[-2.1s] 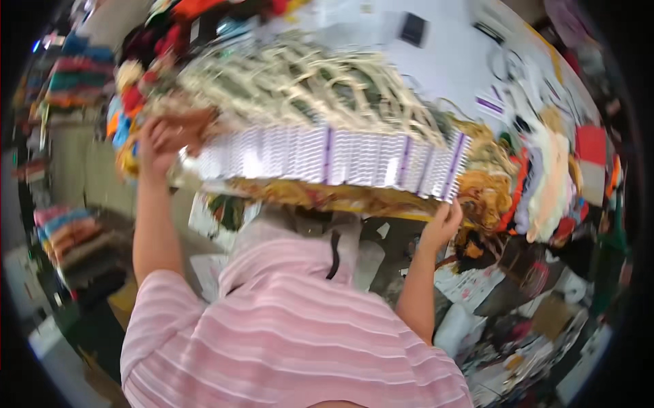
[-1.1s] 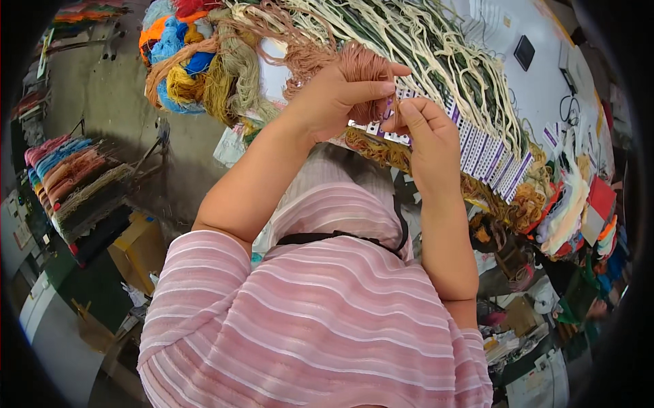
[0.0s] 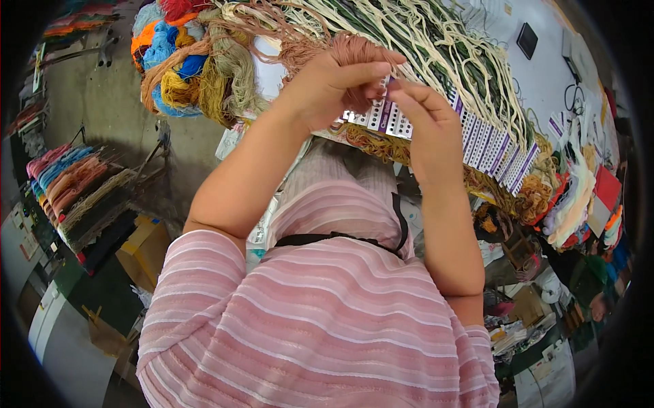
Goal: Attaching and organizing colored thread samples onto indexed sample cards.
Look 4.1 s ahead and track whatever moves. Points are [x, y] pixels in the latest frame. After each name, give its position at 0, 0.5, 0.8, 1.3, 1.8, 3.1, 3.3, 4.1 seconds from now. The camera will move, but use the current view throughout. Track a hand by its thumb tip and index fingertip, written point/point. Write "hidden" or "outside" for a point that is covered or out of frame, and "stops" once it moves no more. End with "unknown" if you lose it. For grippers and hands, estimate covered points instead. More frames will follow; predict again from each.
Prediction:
pinkish-brown thread bundle: [337, 53] [229, 53] [289, 42] [308, 51] [307, 48] [326, 37] stops
left hand: [385, 71]/[394, 70] [156, 27]/[154, 32] [344, 62]/[346, 65] [370, 80]/[365, 86] [339, 53]/[345, 56] [357, 38]/[382, 50] stops
right hand: [402, 100]/[398, 97] [575, 233]/[576, 224] [447, 106]/[445, 100] [379, 82]/[380, 80] [393, 90]/[394, 87] [366, 66]/[360, 64] [360, 71]/[357, 71] [358, 67]/[355, 69]

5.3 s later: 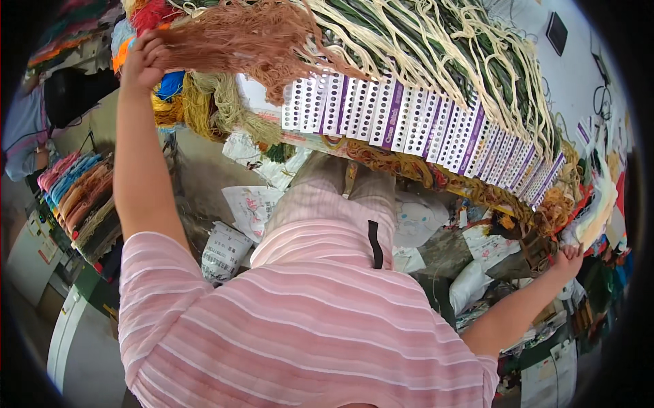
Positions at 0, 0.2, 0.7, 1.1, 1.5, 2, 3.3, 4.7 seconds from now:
pinkish-brown thread bundle: [240, 43] [271, 32] [316, 52] [311, 49] [323, 53] [298, 35] [325, 52] [332, 50]
left hand: [163, 23]/[161, 32] [331, 62]/[339, 62] [390, 91]/[387, 98] [356, 66]/[360, 70] [392, 93]/[392, 89] [285, 4]/[292, 0] [350, 65]/[382, 72] [403, 93]/[407, 94]
right hand: [583, 247]/[582, 242] [518, 149]/[517, 138] [399, 94]/[400, 92] [407, 102]/[409, 93] [406, 95]/[407, 90] [409, 92]/[410, 88] [374, 94]/[367, 90] [428, 100]/[428, 99]

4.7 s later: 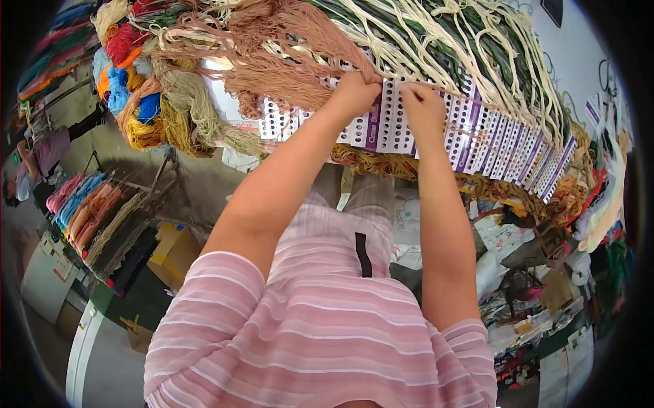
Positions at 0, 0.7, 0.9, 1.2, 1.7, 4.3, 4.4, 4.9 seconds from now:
pinkish-brown thread bundle: [291, 51] [287, 50] [295, 54] [286, 40] [252, 41] [218, 45] [217, 47] [301, 50]
left hand: [376, 84]/[382, 85] [334, 63]/[339, 65] [374, 79]/[375, 78] [338, 62]/[333, 59] [280, 38]/[288, 37] [162, 37]/[172, 38] [256, 35]/[269, 34] [396, 84]/[397, 90]
right hand: [407, 88]/[406, 87] [413, 100]/[415, 93] [414, 92]/[416, 90] [411, 91]/[410, 86] [398, 85]/[398, 80] [601, 235]/[603, 224] [556, 168]/[555, 153] [405, 89]/[407, 87]

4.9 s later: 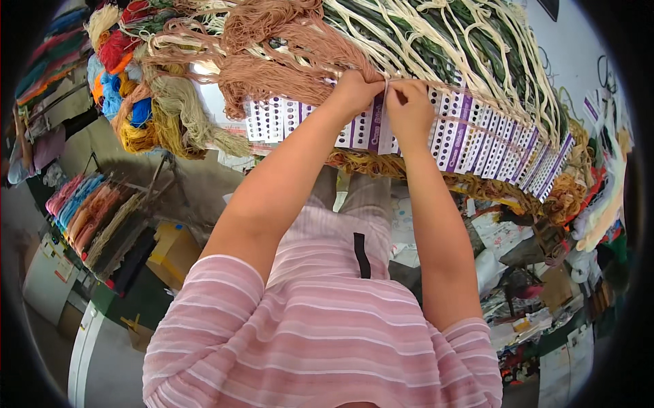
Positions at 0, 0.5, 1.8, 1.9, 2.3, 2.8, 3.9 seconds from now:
pinkish-brown thread bundle: [286, 51] [279, 47] [284, 41] [272, 32] [200, 49] [326, 317] [409, 383]
left hand: [384, 83]/[385, 89] [333, 63]/[344, 67] [366, 72]/[360, 59] [301, 41]/[291, 25] [134, 14]/[131, 1] [397, 394]/[528, 292] outside/[544, 357]
right hand: [393, 87]/[395, 85] [413, 98]/[414, 89] [409, 88]/[408, 83] [408, 87]/[408, 82] [397, 92]/[398, 86] [376, 283]/[367, 244] [485, 361]/[468, 350]

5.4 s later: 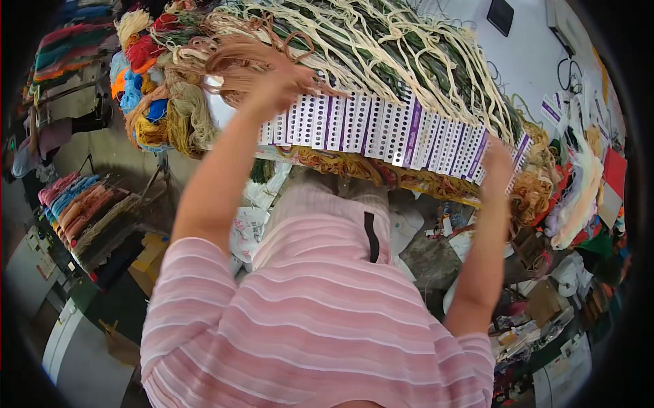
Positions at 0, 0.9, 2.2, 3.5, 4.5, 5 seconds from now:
pinkish-brown thread bundle: [247, 66] [279, 73] [304, 65] [310, 65] [320, 64] [327, 63]
left hand: [296, 73]/[300, 73] [324, 81]/[330, 85] [335, 72]/[367, 81] [352, 86]/[363, 77] [356, 94]/[369, 77] [356, 100]/[369, 74]
right hand: [495, 143]/[488, 134] [384, 112]/[386, 106] [353, 98]/[349, 96] [352, 104]/[350, 104] [358, 106]/[357, 105] [356, 108]/[357, 104]

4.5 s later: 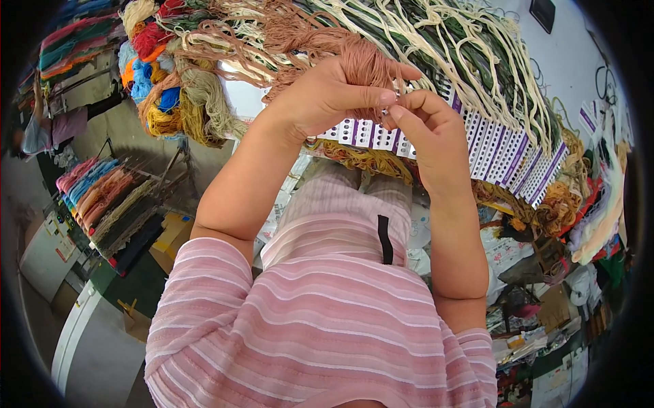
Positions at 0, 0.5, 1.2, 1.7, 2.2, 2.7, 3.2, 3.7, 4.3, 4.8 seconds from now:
pinkish-brown thread bundle: [347, 56] [356, 55] [250, 59] [322, 56] [317, 60] [324, 57] [323, 52] [322, 49] [343, 55] [329, 63]
left hand: [395, 99]/[408, 74] [394, 105]/[408, 68] [164, 39]/[165, 44] [403, 100]/[405, 101] [395, 88]/[394, 92] [395, 79]/[401, 83] [387, 75]/[394, 78] [331, 42]/[324, 46] [382, 58]/[419, 75] [399, 92]/[419, 87]
right hand: [395, 110]/[393, 108] [392, 111]/[392, 106] [586, 264]/[587, 258] [422, 98]/[424, 98] [423, 108]/[424, 101] [434, 107]/[436, 104] [433, 107]/[435, 103] [427, 103]/[428, 99] [394, 100]/[388, 95] [408, 122]/[388, 116]

